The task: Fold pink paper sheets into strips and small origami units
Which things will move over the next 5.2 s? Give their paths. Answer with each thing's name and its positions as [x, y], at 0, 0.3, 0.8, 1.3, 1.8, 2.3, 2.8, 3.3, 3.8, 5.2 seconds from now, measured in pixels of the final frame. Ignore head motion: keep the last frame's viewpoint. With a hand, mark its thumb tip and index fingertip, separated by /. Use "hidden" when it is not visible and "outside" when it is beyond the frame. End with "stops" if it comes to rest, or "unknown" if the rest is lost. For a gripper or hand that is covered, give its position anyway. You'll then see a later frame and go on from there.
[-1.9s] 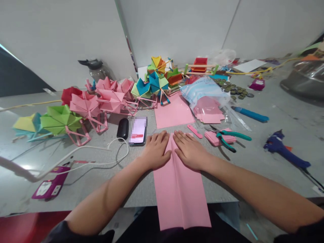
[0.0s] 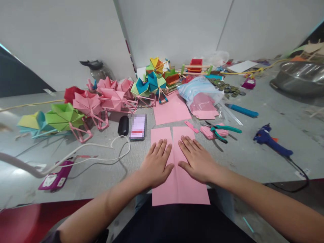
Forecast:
pink paper strip: [164, 166] [164, 166] [163, 161] [164, 160] [166, 153] [168, 153] [165, 153] [159, 158] [155, 155] [149, 168]
pink paper strip: [188, 165] [190, 164] [189, 159] [192, 157] [190, 151] [192, 152] [194, 152] [190, 151] [187, 146] [176, 127]
left hand: [172, 164]/[170, 145] [172, 163]/[170, 145] [176, 183]/[175, 159] [175, 179]/[174, 157] [178, 178]/[178, 159] [177, 178]/[177, 158] [176, 177]/[174, 157] [163, 190]/[166, 171] [135, 174]/[142, 173] [126, 179]/[130, 185]
right hand: [177, 162]/[176, 141] [179, 161]/[177, 141] [183, 176]/[180, 152] [185, 172]/[183, 150] [183, 172]/[182, 150] [185, 172]/[184, 150] [187, 171]/[187, 148] [185, 195]/[181, 161] [182, 195]/[176, 161] [171, 146]/[169, 137]

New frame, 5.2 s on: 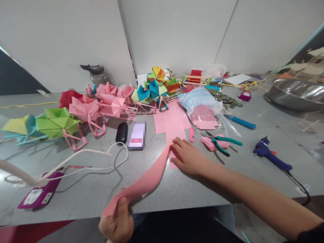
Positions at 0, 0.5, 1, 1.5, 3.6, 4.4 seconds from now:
pink paper strip: [149, 181] [148, 181] [148, 180] [148, 179] [158, 151] [162, 168]
pink paper strip: [177, 136] [178, 131] [180, 125] [179, 124] [186, 150] [179, 149]
right hand: [172, 157]/[169, 146] [172, 144]/[170, 135] [168, 137]/[171, 128] [163, 130]/[168, 126] [172, 149]/[174, 136] [173, 162]/[173, 156]

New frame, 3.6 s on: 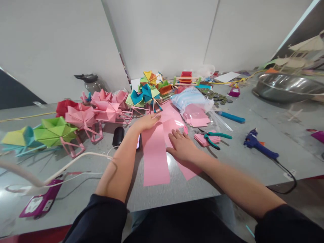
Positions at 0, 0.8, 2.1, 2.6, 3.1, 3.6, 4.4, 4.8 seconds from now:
pink paper strip: [155, 152] [157, 167] [156, 167] [157, 167] [156, 164] [161, 152] [159, 149] [150, 184]
pink paper strip: [181, 148] [174, 147] [176, 144] [174, 139] [175, 138] [174, 134] [174, 134] [176, 143]
left hand: [160, 116]/[160, 117] [157, 159]/[149, 163] [157, 160]/[149, 165] [157, 160]/[148, 164] [155, 154]/[146, 158] [137, 128]/[135, 131] [130, 128]/[128, 129] [139, 143]/[142, 146]
right hand: [168, 149]/[169, 136] [170, 161]/[170, 155] [166, 153]/[168, 144] [166, 150]/[169, 138] [166, 147]/[166, 138] [168, 152]/[171, 150] [171, 144]/[173, 149] [176, 154]/[172, 143]

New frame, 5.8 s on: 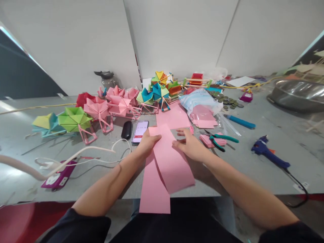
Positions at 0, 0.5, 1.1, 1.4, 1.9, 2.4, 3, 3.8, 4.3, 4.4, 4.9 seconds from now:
pink paper strip: [154, 173] [158, 170] [161, 157] [161, 158] [161, 156] [161, 157] [161, 157] [161, 156] [161, 156] [160, 156] [160, 160]
pink paper strip: [171, 161] [188, 171] [186, 152] [185, 150] [183, 142] [180, 130] [181, 128] [181, 124] stops
left hand: [162, 137]/[159, 129] [173, 129]/[173, 128] [166, 122]/[170, 115] [166, 118]/[168, 117] [167, 118]/[167, 120] [167, 126]/[168, 126] [166, 127]/[167, 125] [166, 126]/[167, 125] [166, 126]/[168, 125] [166, 124]/[167, 123] [176, 196]/[174, 180]
right hand: [172, 143]/[175, 132] [184, 152]/[179, 148] [185, 137]/[180, 134] [185, 137]/[179, 134] [184, 134]/[181, 130] [170, 158]/[172, 142] [171, 148]/[176, 139] [170, 147]/[176, 133] [168, 147]/[176, 132] [169, 146]/[175, 131] [181, 132]/[176, 130]

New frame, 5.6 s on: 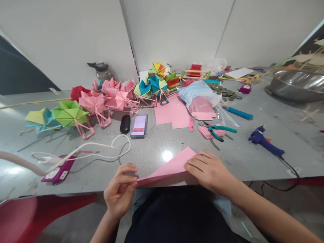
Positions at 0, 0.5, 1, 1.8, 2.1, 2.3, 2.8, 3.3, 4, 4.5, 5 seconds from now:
pink paper strip: [170, 170] [172, 158] [176, 162] stops
left hand: [134, 178]/[137, 182] [146, 171]/[152, 169] [162, 174]/[166, 176] [160, 172]/[159, 174] [156, 171]/[155, 174] [154, 171]/[153, 174] [145, 171]/[144, 176] [142, 171]/[141, 176] stops
right hand: [192, 167]/[185, 170] [197, 165]/[187, 163] [194, 173]/[189, 175] [188, 170]/[191, 175] [195, 167]/[198, 173] [196, 166]/[200, 172] [196, 166]/[201, 172] [183, 170]/[188, 172] [165, 170]/[170, 170] [183, 166]/[188, 170] [202, 164]/[205, 169]

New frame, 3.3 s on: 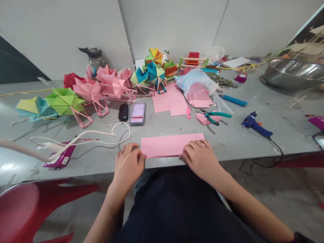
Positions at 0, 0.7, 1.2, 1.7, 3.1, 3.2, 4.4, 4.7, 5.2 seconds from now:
pink paper strip: [173, 145] [173, 145] [172, 145] [173, 144] [175, 149] [176, 150] stops
left hand: [142, 155]/[141, 160] [142, 155]/[141, 160] [142, 155]/[140, 160] [142, 155]/[140, 160] [165, 163]/[165, 163] [169, 165]/[170, 162] [162, 158]/[160, 162] [157, 158]/[154, 162] [148, 158]/[144, 164]
right hand: [181, 152]/[185, 154] [164, 153]/[169, 154] [181, 150]/[185, 153] [198, 147]/[201, 152] [180, 164]/[176, 161] [181, 165]/[177, 163] [193, 157]/[192, 161] [199, 154]/[199, 160] [210, 153]/[211, 158]

